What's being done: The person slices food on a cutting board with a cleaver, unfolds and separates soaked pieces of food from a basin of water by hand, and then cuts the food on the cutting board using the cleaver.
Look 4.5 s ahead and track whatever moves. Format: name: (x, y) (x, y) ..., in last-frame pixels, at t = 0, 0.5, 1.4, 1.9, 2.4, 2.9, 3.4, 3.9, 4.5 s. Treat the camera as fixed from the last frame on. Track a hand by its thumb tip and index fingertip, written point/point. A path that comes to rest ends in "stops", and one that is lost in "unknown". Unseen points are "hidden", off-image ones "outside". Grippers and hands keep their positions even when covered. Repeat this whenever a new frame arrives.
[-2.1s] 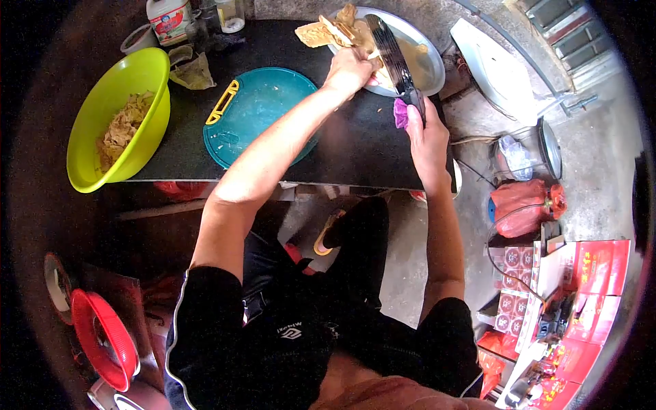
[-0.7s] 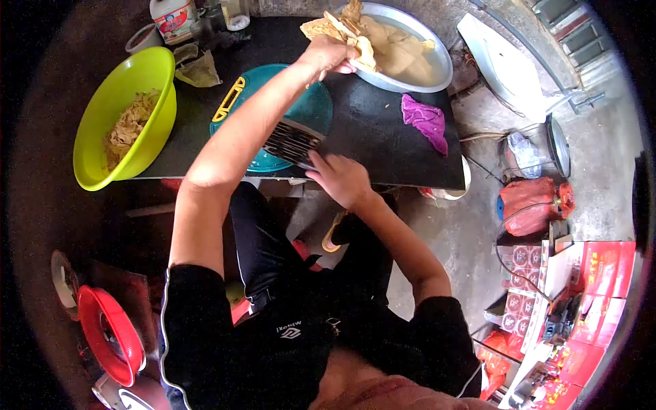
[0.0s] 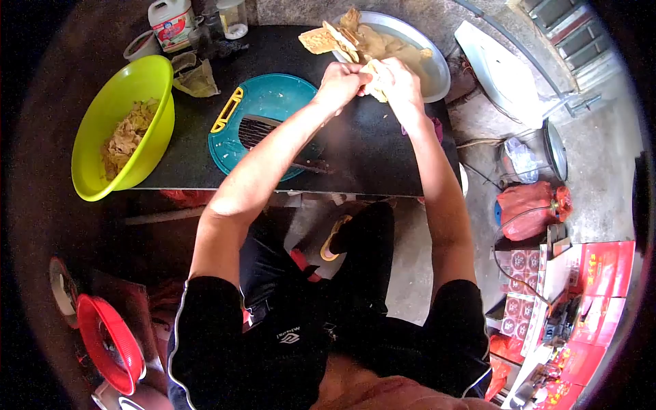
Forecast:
pale soaked bamboo shoot piece: (375, 80) (376, 63) (380, 69) (361, 66) (384, 60) (437, 56) (381, 66) (397, 76) (412, 46)
left hand: (371, 76)/(373, 79) (359, 68)/(364, 66) (376, 84)/(380, 96) (360, 72)/(361, 76) (362, 59)/(364, 68) (360, 55)/(357, 60) (366, 54)/(356, 40) (381, 69)/(379, 56) (387, 85)/(385, 82)
right hand: (381, 66)/(381, 62) (398, 53)/(390, 52) (392, 77)/(388, 76) (368, 64)/(372, 55) (431, 53)/(428, 56) (447, 44)/(445, 45) (372, 71)/(377, 67) (402, 57)/(402, 58) (428, 24)/(427, 22)

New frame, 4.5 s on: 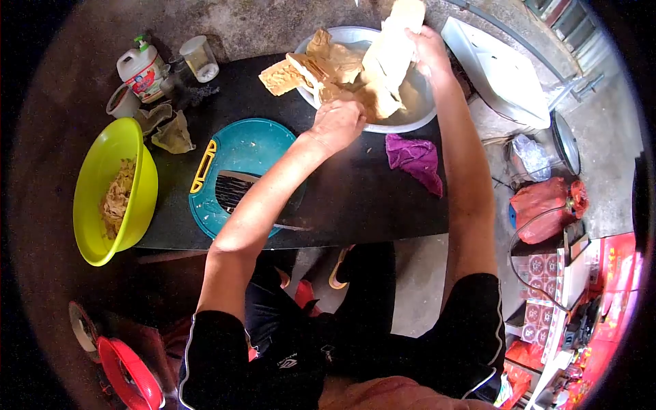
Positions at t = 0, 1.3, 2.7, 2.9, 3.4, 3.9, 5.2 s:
pale soaked bamboo shoot piece: (388, 61) (354, 101) (357, 102) (357, 108) (359, 110) (350, 109) (336, 94)
left hand: (362, 119)/(360, 115) (343, 76)/(352, 78) (350, 85)/(348, 78) (349, 85)/(348, 80) (348, 86)/(351, 79) (339, 84)/(338, 85) (333, 92)/(338, 94)
right hand: (403, 31)/(402, 29) (347, 89)/(355, 68) (361, 85)/(359, 72) (357, 88)/(353, 70) (354, 82)/(352, 70) (345, 89)/(340, 76) (328, 140)/(327, 128)

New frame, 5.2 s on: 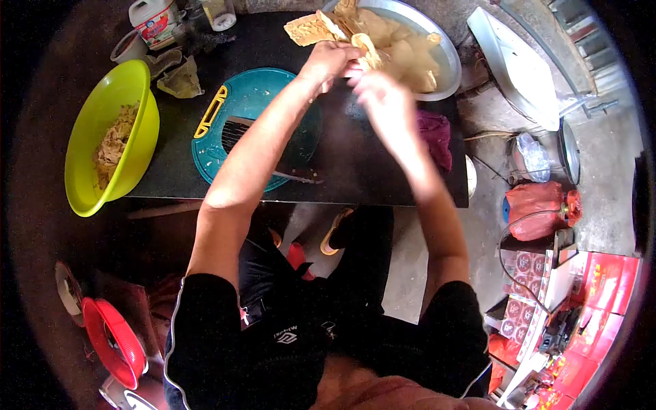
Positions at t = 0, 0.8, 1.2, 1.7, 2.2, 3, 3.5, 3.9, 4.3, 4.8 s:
black cleaver: (238, 135) (418, 161) (358, 92) (336, 64) (398, 173) (369, 153) stops
pale soaked bamboo shoot piece: (365, 52) (369, 65) (376, 73) (382, 71) (380, 76) (393, 75) (385, 69) (384, 65) (385, 62) (377, 63)
left hand: (362, 50)/(366, 54) (344, 57)/(346, 55) (352, 70)/(357, 68) (356, 77)/(360, 74) (354, 69)/(354, 71) (386, 57)/(391, 57) (375, 51)/(386, 52) (371, 60)/(380, 58) (379, 71)/(381, 69) (387, 72)/(393, 67)
right hand: (356, 92)/(355, 81) (422, 191)/(425, 172) (386, 134)/(393, 113) (369, 99)/(373, 81) (412, 207)/(420, 186) (390, 53)/(383, 41) (381, 55)/(393, 45) (393, 52)/(394, 47) (403, 50)/(396, 48) (396, 78)/(406, 65)

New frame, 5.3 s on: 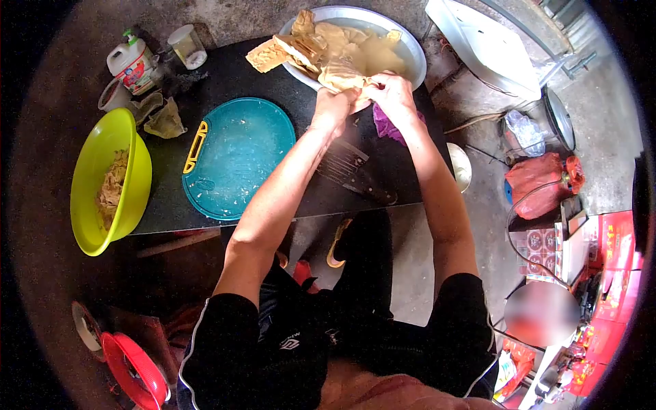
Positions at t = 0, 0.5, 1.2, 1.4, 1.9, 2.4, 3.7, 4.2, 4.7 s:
black cleaver: (346, 167) (346, 167) (346, 167) (346, 167) (346, 167) (346, 167) (329, 158) (328, 158) (293, 163)
pale soaked bamboo shoot piece: (344, 80) (335, 64) (340, 69) (339, 60) (344, 51) (319, 64) (195, 99) (221, 159) (233, 170)
left hand: (357, 89)/(358, 81) (357, 83)/(359, 81) (354, 91)/(354, 89) (351, 85)/(352, 84) (350, 58)/(347, 70) (309, 67)/(312, 77) (191, 93)/(198, 95) (240, 199)/(232, 191) (232, 171)/(245, 152)
right hand: (367, 90)/(370, 84) (362, 75)/(358, 75) (363, 85)/(363, 87) (364, 75)/(362, 81) (346, 50)/(349, 49) (374, 29)/(375, 37) (346, 194)/(349, 168) (348, 184)/(349, 175) (319, 189)/(317, 181)

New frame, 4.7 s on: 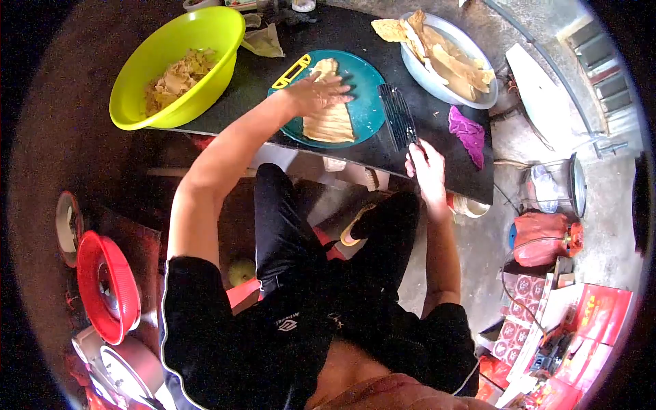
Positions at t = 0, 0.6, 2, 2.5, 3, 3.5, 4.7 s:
black cleaver: (399, 118) (419, 128) (359, 100) (354, 104) (332, 71) (350, 104) (347, 100)
pale soaked bamboo shoot piece: (328, 106) (365, 81) (330, 117) (331, 120) (331, 126) stops
left hand: (328, 106)/(346, 95) (346, 88)/(350, 74) (349, 110)/(349, 100) (344, 112)/(340, 99) (346, 112)/(343, 98) (345, 115)/(340, 101) (342, 109)/(334, 103)
right hand: (412, 147)/(408, 141) (429, 159)/(425, 155) (369, 120)/(378, 111) (362, 123)/(372, 114) (343, 92)/(346, 82) (360, 124)/(370, 118) (362, 116)/(370, 106)

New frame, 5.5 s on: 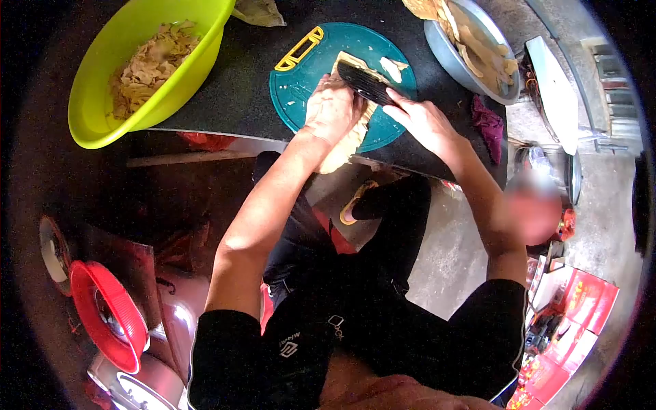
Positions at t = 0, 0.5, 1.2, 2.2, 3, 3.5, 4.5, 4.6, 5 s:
black cleaver: (365, 84) (348, 71) (378, 102) (361, 69) (381, 96) (382, 111) (360, 90) (347, 72) (383, 109)
pale soaked bamboo shoot piece: (348, 117) (349, 125) (351, 128) (351, 131) (351, 134) (351, 137) (354, 137) stops
left hand: (360, 95)/(352, 87) (363, 102)/(357, 98) (361, 108)/(348, 101) (365, 108)/(355, 98) (366, 109)/(362, 95) (368, 116)/(366, 104) (366, 117)/(364, 112) (366, 117)/(361, 114) (382, 127)/(374, 104)
right hand: (388, 111)/(394, 93) (367, 101)/(369, 81) (393, 127)/(396, 109) (378, 98)/(382, 78) (396, 123)/(398, 101) (391, 135)/(394, 121) (378, 123)/(381, 108) (367, 108)/(371, 96) (397, 122)/(401, 124)

